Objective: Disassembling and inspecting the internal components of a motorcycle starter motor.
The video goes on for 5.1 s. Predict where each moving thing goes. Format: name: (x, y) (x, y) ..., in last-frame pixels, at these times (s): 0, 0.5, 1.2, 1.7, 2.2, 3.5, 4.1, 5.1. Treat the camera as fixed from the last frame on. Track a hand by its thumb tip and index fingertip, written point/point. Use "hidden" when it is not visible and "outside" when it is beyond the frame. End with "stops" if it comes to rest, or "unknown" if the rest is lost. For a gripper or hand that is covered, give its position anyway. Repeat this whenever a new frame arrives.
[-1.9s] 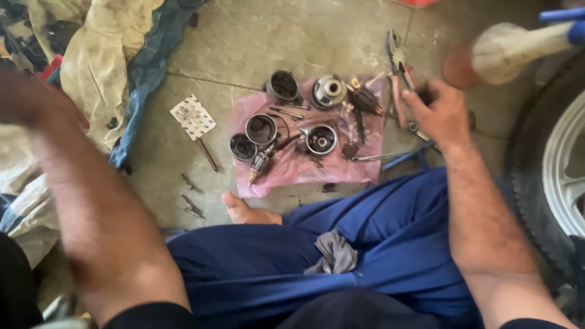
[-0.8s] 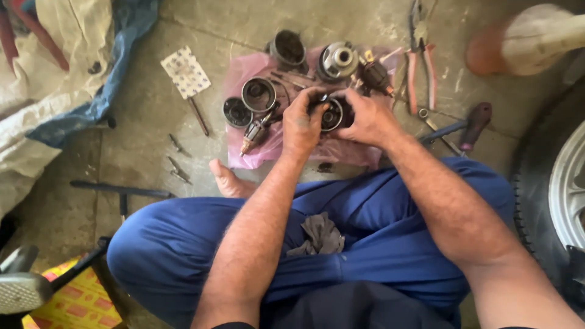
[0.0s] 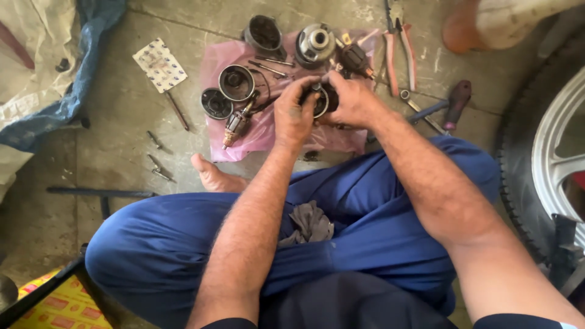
round metal starter motor end cap with brushes: (317, 101) (318, 103) (316, 104) (317, 105) (316, 106) (320, 106) (320, 103) (303, 106)
pliers with pink handles: (398, 39) (398, 39) (398, 39) (398, 39) (390, 46) (359, 91) (354, 82) (395, 45)
left hand: (316, 94)/(315, 79) (315, 96)/(315, 75) (314, 97)/(314, 86) (314, 99)/(314, 88) (314, 99)/(315, 87) (315, 98)/(316, 88) (316, 95)/(317, 85) (328, 122)/(279, 100)
right hand: (319, 121)/(325, 83) (316, 121)/(325, 84) (324, 119)/(325, 90) (325, 120)/(328, 94) (376, 68)/(382, 53) (362, 124)/(378, 96) (368, 110)/(379, 86) (393, 72)/(413, 52)

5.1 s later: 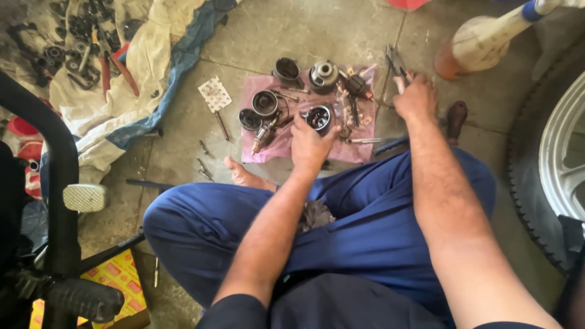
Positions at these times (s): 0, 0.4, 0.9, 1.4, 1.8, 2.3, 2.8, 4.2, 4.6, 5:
round metal starter motor end cap with brushes: (318, 119) (307, 101) (261, 87) (278, 98) (281, 99) (280, 99) (282, 100) (276, 107) (289, 90) (292, 88)
pliers with pink handles: (399, 71) (406, 68) (339, 94) (328, 107) (320, 109) (319, 107) (320, 106) (321, 118) (334, 103) (334, 102)
left hand: (338, 130)/(297, 112) (315, 115)/(300, 90) (290, 103)/(250, 55) (298, 107)/(266, 66) (297, 109)/(275, 71) (296, 110)/(276, 71) (297, 109)/(282, 73) (298, 115)/(278, 81) (259, 82)/(292, 82) (307, 115)/(289, 62)
right hand: (399, 93)/(416, 76) (402, 86)/(408, 83) (351, 139)/(335, 112) (347, 144)/(330, 110) (340, 147)/(325, 112) (338, 147)/(324, 110) (341, 146)/(328, 115) (339, 155)/(327, 117) (348, 134)/(342, 93) (348, 137)/(342, 98)

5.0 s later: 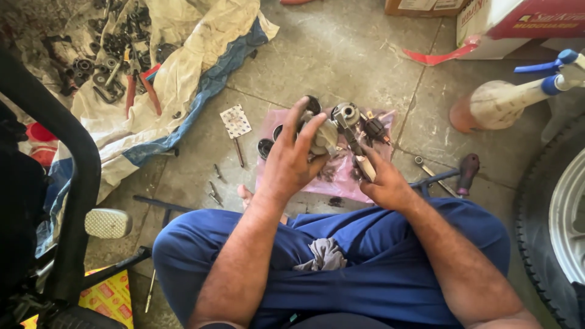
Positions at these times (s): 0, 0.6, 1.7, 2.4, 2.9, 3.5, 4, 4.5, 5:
round metal starter motor end cap with brushes: (322, 136) (309, 139) (322, 153) stops
pliers with pink handles: (356, 149) (389, 124) (412, 117) stops
left hand: (332, 161)/(323, 114) (294, 122)/(323, 134) (314, 129)/(327, 138) (313, 130)/(327, 139) (314, 131)/(328, 142) stops
right hand: (365, 182)/(361, 144) (391, 159)/(389, 135) (347, 147)/(342, 142) (351, 147)/(343, 140) (349, 149)/(346, 141) (356, 149)/(348, 136) (352, 149)/(347, 145) (350, 150)/(345, 141) (354, 147)/(353, 142)

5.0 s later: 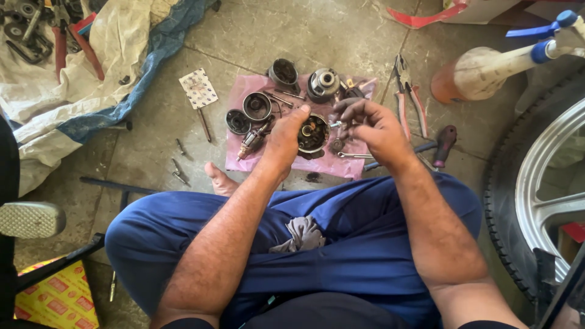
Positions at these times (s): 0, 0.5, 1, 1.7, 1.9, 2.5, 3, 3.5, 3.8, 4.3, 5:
round metal starter motor end cap with brushes: (312, 133) (312, 134) (311, 134) (312, 134) (312, 134) (312, 135) (311, 135) (299, 122) (284, 111) (277, 105) (288, 110)
small terminal nut: (338, 123) (338, 124) (339, 124) (341, 124) (340, 124) (343, 127) (345, 128) (363, 108) (360, 110) hidden hidden
left hand: (301, 109)/(315, 122) (301, 110)/(314, 122) (302, 111)/(313, 119) (302, 111)/(314, 117) (302, 110)/(315, 117) (301, 107)/(319, 121) (301, 107)/(320, 120) (285, 98)/(304, 108) (263, 88)/(283, 91) (254, 85)/(273, 88) (268, 87)/(285, 89)
right hand: (345, 126)/(344, 120) (346, 127)/(339, 112) (340, 127)/(338, 117) (347, 122)/(342, 115) (342, 123)/(338, 131) (334, 141)/(330, 122) (336, 138)/(337, 124) (365, 114)/(364, 103) (362, 112)/(357, 106) (341, 152)/(341, 143) (345, 158)/(338, 153)

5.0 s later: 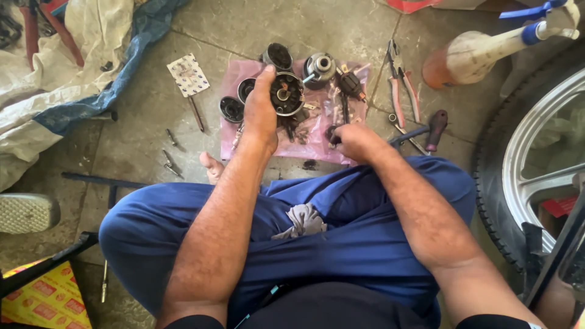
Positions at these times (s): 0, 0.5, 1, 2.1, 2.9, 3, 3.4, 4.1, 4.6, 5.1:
round metal starter motor end cap with brushes: (286, 94) (304, 110) (314, 117) (319, 120) (322, 122) (324, 121) (323, 123) (321, 129) stops
left hand: (267, 70)/(282, 73) (294, 79)/(315, 99) (303, 92)/(320, 104) (308, 99)/(319, 106) (309, 101)/(322, 109) (311, 101)/(321, 108) (311, 101)/(320, 114) (313, 109)/(318, 117) (304, 104)/(317, 111) (300, 108)/(312, 114)
right hand: (340, 145)/(333, 141) (343, 111)/(344, 100) (341, 116)/(340, 107) (335, 121)/(336, 113) (340, 121)/(336, 117) (339, 120)/(335, 116) (338, 125)/(338, 122) (334, 132)/(333, 130) (335, 127)/(335, 119) (334, 137)/(337, 135)

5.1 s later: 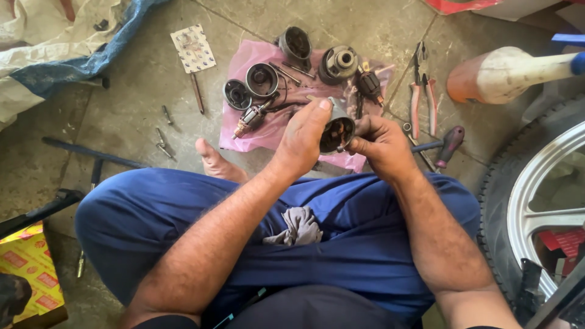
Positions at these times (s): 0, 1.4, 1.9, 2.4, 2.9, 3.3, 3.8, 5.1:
round metal starter motor end cap with brushes: (336, 131) (343, 137) (336, 137) (343, 134) (337, 134) (336, 133) (331, 141) (324, 119)
left hand: (324, 107)/(334, 114) (330, 121)/(332, 117) (320, 114)/(326, 124) (328, 118)/(332, 119) (325, 121)/(328, 113) (318, 106)/(338, 125) (317, 108)/(335, 127) (306, 101)/(324, 99)
right hand: (352, 142)/(356, 139) (352, 140)/(354, 137) (343, 145)/(347, 145) (347, 143)/(351, 141) (346, 139)/(351, 136) (350, 145)/(357, 137) (350, 151)/(357, 140) (341, 126)/(338, 120)

